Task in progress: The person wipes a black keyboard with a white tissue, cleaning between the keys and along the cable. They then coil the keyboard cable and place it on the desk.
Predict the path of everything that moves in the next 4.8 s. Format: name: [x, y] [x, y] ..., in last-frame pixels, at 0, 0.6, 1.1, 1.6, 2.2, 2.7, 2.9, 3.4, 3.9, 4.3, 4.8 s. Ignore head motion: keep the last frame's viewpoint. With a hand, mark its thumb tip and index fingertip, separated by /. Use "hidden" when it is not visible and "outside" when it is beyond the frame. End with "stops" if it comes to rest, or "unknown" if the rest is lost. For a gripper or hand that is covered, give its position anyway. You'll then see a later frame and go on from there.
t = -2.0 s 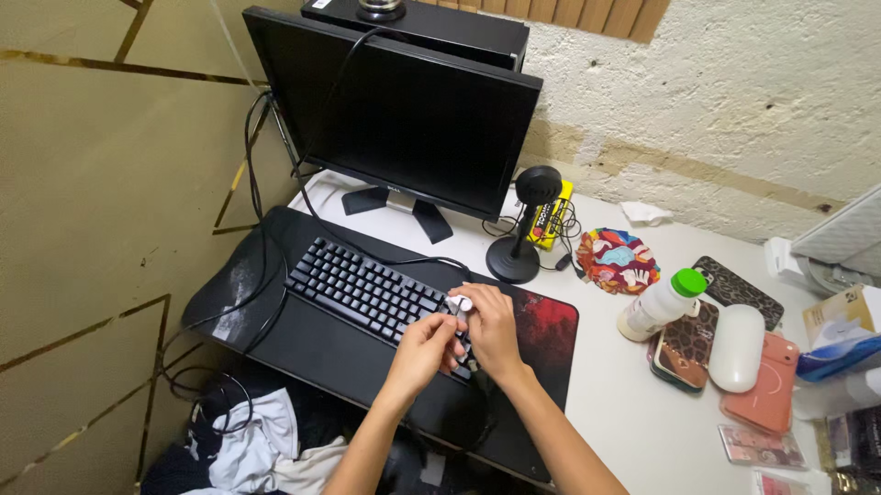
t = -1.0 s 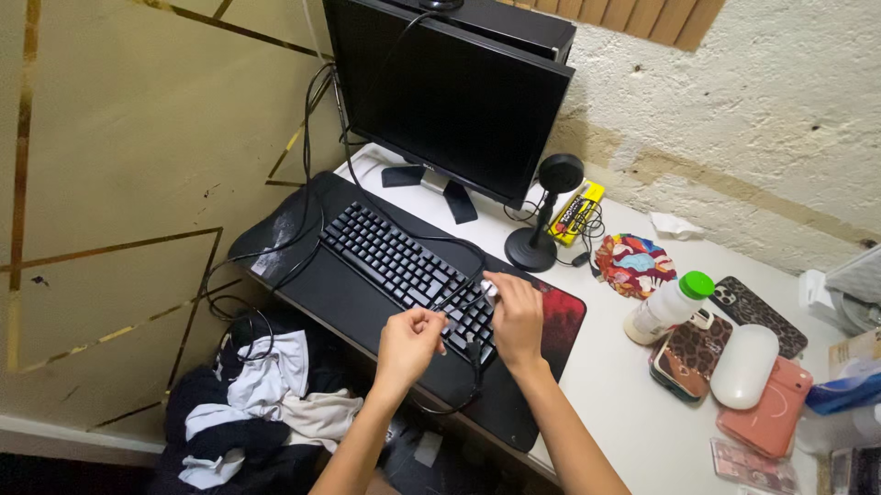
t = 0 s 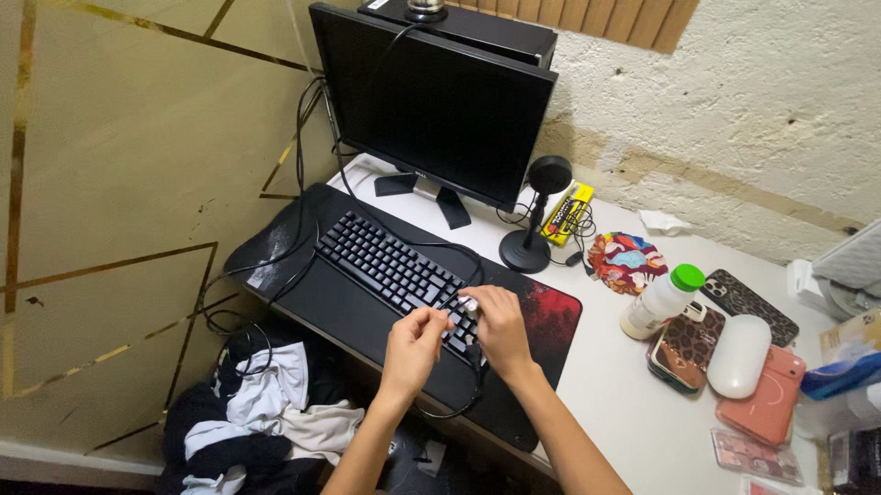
white tissue: [468, 304] [465, 296] [450, 317] [464, 306] [475, 299] [468, 301] [458, 308] [455, 311] [506, 282] [506, 287] [498, 292]
thin metallic cord: [454, 316] [445, 307] [443, 315] [450, 314] [454, 309] [452, 311] [446, 312] [446, 315] [459, 300] [455, 299] [443, 298]
left hand: [442, 313]/[449, 332] [430, 315]/[439, 330] [441, 311]/[448, 329] [440, 314]/[451, 328] [438, 314]/[448, 330] [440, 311]/[449, 328] [439, 312]/[450, 327] [441, 314]/[452, 330] [427, 313]/[440, 330] [419, 310]/[428, 328] [402, 305]/[410, 319]
right hand: [481, 310]/[465, 294] [481, 306]/[463, 285] [461, 318]/[445, 300] [474, 310]/[460, 297] [489, 307]/[471, 291] [480, 307]/[465, 288] [468, 311]/[453, 293] [472, 313]/[452, 297] [520, 292]/[502, 273] [513, 292]/[503, 279] [510, 299]/[498, 277]

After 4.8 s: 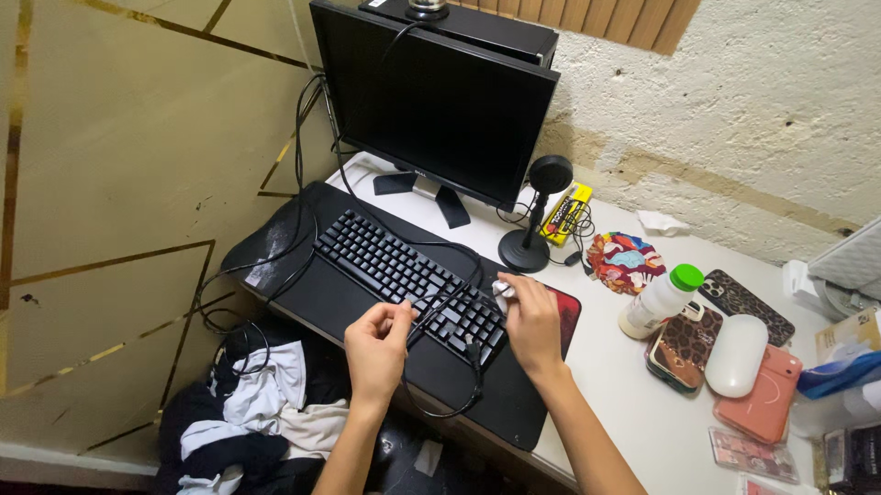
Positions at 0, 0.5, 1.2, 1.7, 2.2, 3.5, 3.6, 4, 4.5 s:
white tissue: [502, 292] [483, 300] [458, 321] [478, 306] [482, 305] [471, 312] [477, 309] [488, 306] [465, 321]
thin metallic cord: [447, 297] [446, 301] [447, 313] [453, 306] [452, 305] [450, 311] [452, 311] [455, 306] [451, 317]
left hand: [407, 304]/[415, 318] [416, 303]/[418, 324] [444, 313]/[449, 326] [439, 311]/[446, 325] [433, 311]/[439, 324] [439, 316]/[445, 330] [439, 316]/[445, 331] [434, 314]/[440, 330] [445, 315]/[454, 327]
right hand: [515, 299]/[503, 277] [496, 308]/[484, 283] [472, 327]/[448, 301] [486, 313]/[476, 297] [492, 311]/[478, 295] [482, 318]/[467, 303] [489, 316]/[471, 299] [496, 312]/[484, 296] [474, 324]/[458, 303]

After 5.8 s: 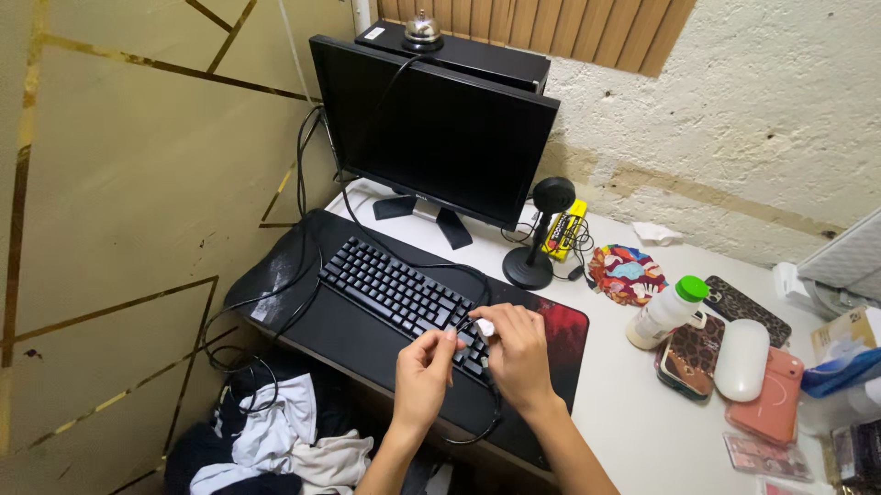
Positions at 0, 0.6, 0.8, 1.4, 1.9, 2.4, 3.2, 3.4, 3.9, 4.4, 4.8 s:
white tissue: [485, 327] [464, 348] [470, 338] [490, 307] [452, 327] [451, 329] [501, 300] [494, 305] [442, 340] [441, 336] [442, 344]
thin metallic cord: [461, 327] [452, 339] [452, 334] [450, 322] [434, 331] [433, 327] [449, 325] [444, 322] [430, 341] [417, 337] [419, 336]
left hand: [452, 331]/[464, 347] [451, 338]/[460, 357] [445, 336]/[456, 354] [418, 332]/[427, 349] [426, 330]/[432, 344] [426, 329]/[436, 345] [411, 339]/[420, 350] [407, 334]/[412, 350] [426, 336]/[430, 351] [413, 335]/[422, 348] [416, 335]/[424, 347]
right hand: [492, 331]/[476, 313] [473, 349]/[459, 335] [481, 340]/[466, 324] [503, 314]/[484, 294] [466, 328]/[443, 309] [464, 326]/[443, 313] [513, 311]/[495, 289] [505, 314]/[488, 290] [450, 338]/[436, 320] [436, 338]/[431, 327] [437, 327]/[424, 323]

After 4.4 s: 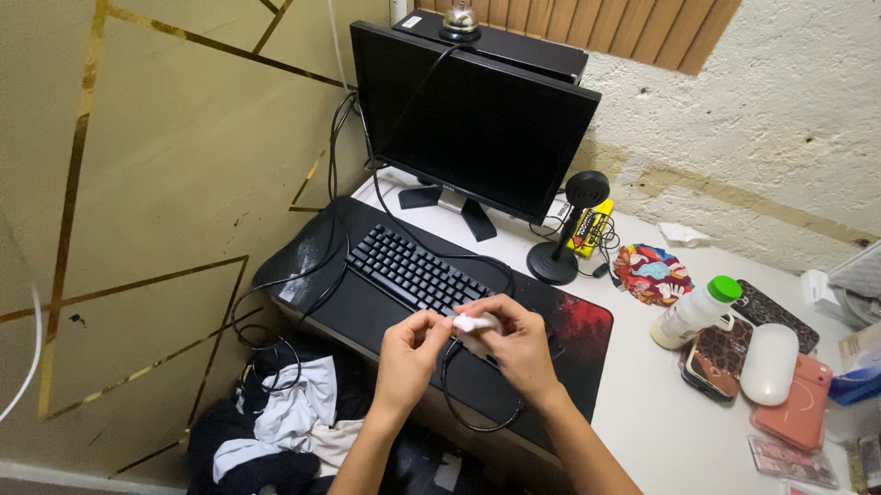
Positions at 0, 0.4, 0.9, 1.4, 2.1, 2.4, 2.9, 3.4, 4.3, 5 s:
white tissue: [475, 323] [476, 331] [482, 329] [520, 307] [483, 324] [474, 329] [493, 317] [516, 315] [481, 326] [484, 325]
thin metallic cord: [452, 323] [453, 323] [462, 322] [462, 299] [458, 322] [455, 321] [459, 313] [463, 309] [458, 325] [460, 323]
left hand: [448, 321]/[455, 335] [450, 322]/[457, 334] [456, 323]/[464, 339] [416, 298]/[427, 312] [448, 320]/[455, 336] [452, 322]/[464, 333] [438, 313]/[448, 332] [422, 311]/[431, 330] [454, 324]/[462, 345] [454, 323]/[463, 341]
right hand: [470, 325]/[466, 314] [473, 315]/[458, 310] [480, 324]/[466, 318] [517, 302]/[510, 294] [476, 323]/[466, 310] [466, 328]/[453, 314] [488, 315]/[476, 309] [507, 313]/[496, 308] [469, 316]/[473, 308] [474, 326]/[463, 319]

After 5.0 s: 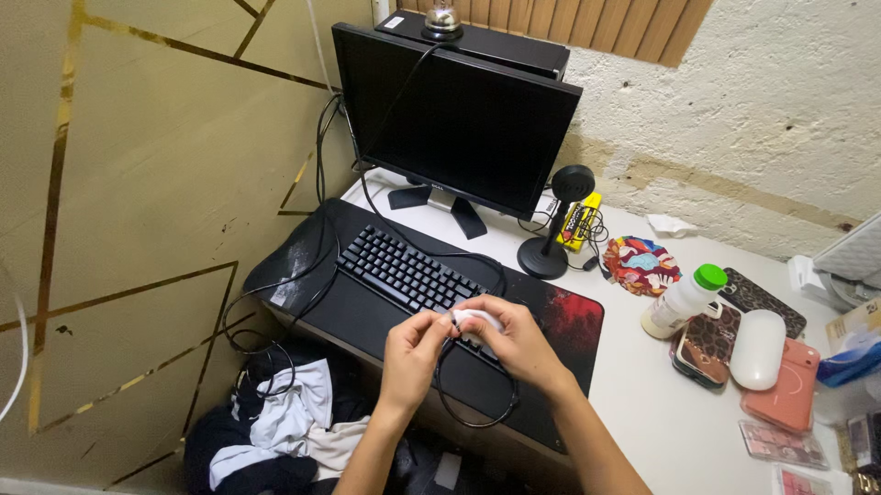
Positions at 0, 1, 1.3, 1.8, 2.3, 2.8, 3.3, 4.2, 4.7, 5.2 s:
white tissue: [475, 320] [495, 314] [478, 320] [488, 319] [516, 307] [500, 315] [478, 319] [520, 295] [484, 320] [478, 320]
thin metallic cord: [452, 319] [457, 310] [453, 317] [457, 314] [462, 305] [460, 312] [455, 320] [468, 309] [458, 321] [456, 322]
left hand: [445, 319]/[454, 337] [431, 309]/[440, 328] [446, 315]/[457, 330] [441, 314]/[450, 330] [418, 305]/[429, 323] [434, 310]/[445, 328] [454, 320]/[462, 337] [431, 318]/[441, 334] [448, 322]/[450, 337] [447, 319]/[453, 335]
right hand: [465, 321]/[454, 315] [480, 314]/[476, 308] [463, 321]/[456, 313] [472, 318]/[469, 313] [502, 304]/[499, 300] [484, 314]/[481, 308] [465, 319]/[464, 316] [507, 290]/[503, 293] [468, 327]/[470, 310] [465, 323]/[464, 311]

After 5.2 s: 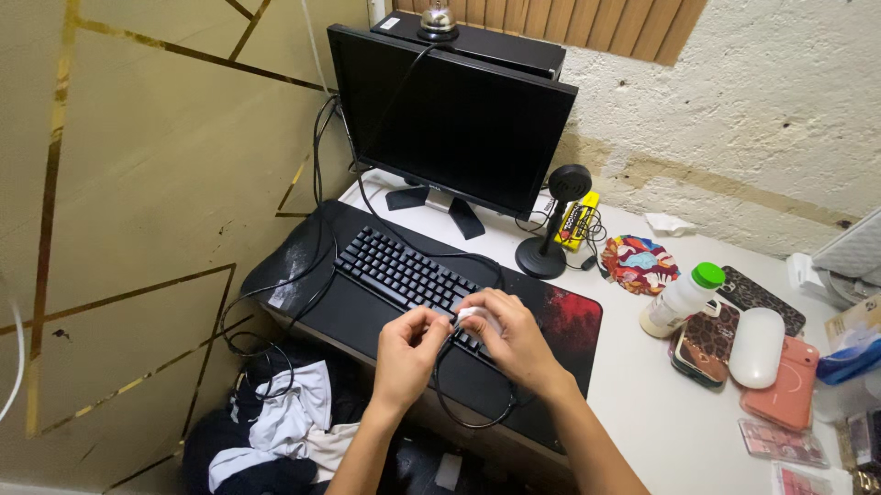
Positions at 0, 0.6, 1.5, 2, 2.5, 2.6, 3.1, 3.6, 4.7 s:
white tissue: [475, 319] [514, 303] [475, 323] [481, 322] [510, 305] [517, 303] [509, 307] [471, 325] [507, 299]
thin metallic cord: [453, 320] [459, 307] [451, 322] [455, 323] [457, 306] [458, 304] [460, 308] [450, 321] [466, 307]
left hand: [444, 318]/[450, 334] [419, 312]/[425, 327] [450, 321]/[455, 337] [445, 319]/[452, 332] [418, 306]/[428, 319] [414, 305]/[424, 318] [421, 309]/[430, 321] [444, 318]/[451, 331] [445, 314]/[451, 329]
right hand: [462, 322]/[461, 310] [503, 301]/[499, 297] [459, 326]/[457, 318] [465, 320]/[463, 315] [496, 303]/[494, 302] [504, 299]/[500, 299] [496, 306]/[494, 299] [456, 327]/[455, 315] [490, 295]/[490, 298]

